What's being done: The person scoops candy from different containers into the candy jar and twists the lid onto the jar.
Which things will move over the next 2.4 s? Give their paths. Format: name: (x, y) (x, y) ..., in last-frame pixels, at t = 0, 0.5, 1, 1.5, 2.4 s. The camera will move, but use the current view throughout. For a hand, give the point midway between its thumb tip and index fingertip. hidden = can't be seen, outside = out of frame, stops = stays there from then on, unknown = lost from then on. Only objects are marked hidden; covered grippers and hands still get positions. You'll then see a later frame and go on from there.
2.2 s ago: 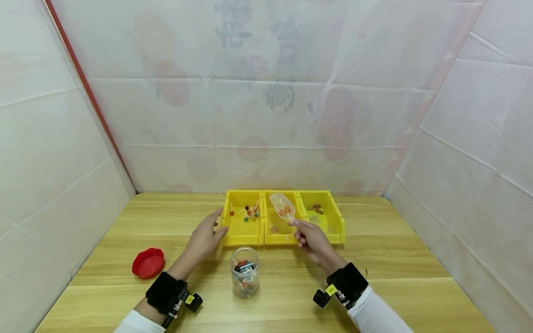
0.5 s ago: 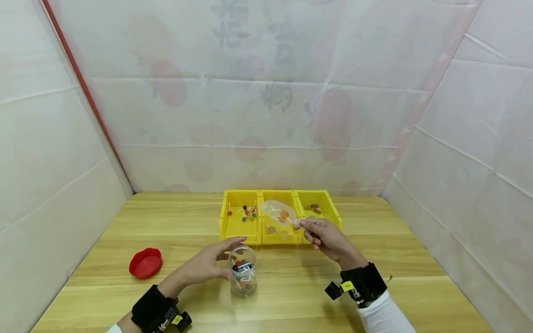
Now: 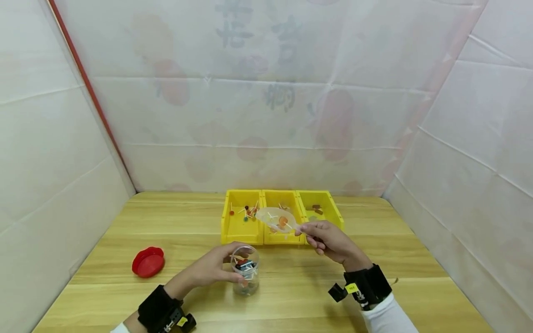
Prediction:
translucent plastic scoop: (278, 220) (273, 236) (271, 249) (274, 248) (278, 247)
right hand: (305, 233) (302, 247) (303, 256) (305, 254) (305, 249)

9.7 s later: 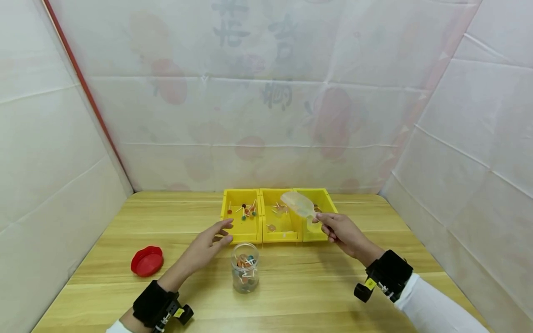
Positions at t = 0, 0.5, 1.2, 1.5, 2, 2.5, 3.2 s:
translucent plastic scoop: (301, 206) (285, 215) (271, 239) (273, 241) (275, 241) (278, 240) (291, 222)
left hand: (236, 230) (249, 259) stops
right hand: (321, 219) (310, 228) (303, 245) (303, 245) (304, 243) (307, 241) (318, 228)

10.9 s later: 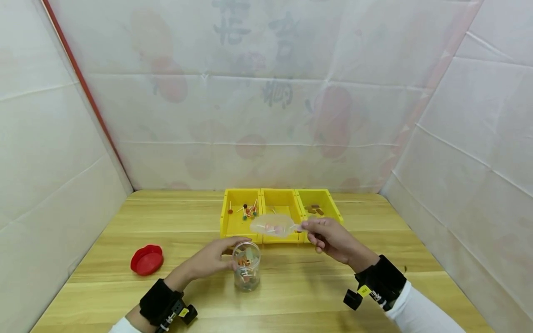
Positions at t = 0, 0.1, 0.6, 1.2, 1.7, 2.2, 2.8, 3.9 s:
translucent plastic scoop: (276, 226) (275, 228) (275, 239) (276, 238) (276, 231) (283, 217) (285, 222) (282, 226)
left hand: (249, 256) (251, 261) (253, 261) (253, 260) (254, 262) (254, 262) (254, 263) (241, 240)

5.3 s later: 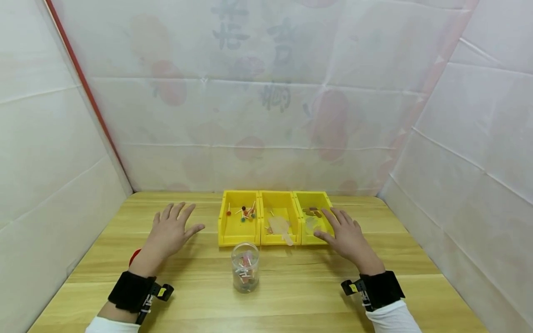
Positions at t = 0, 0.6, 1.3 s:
right hand: (324, 223) (322, 224) (314, 220)

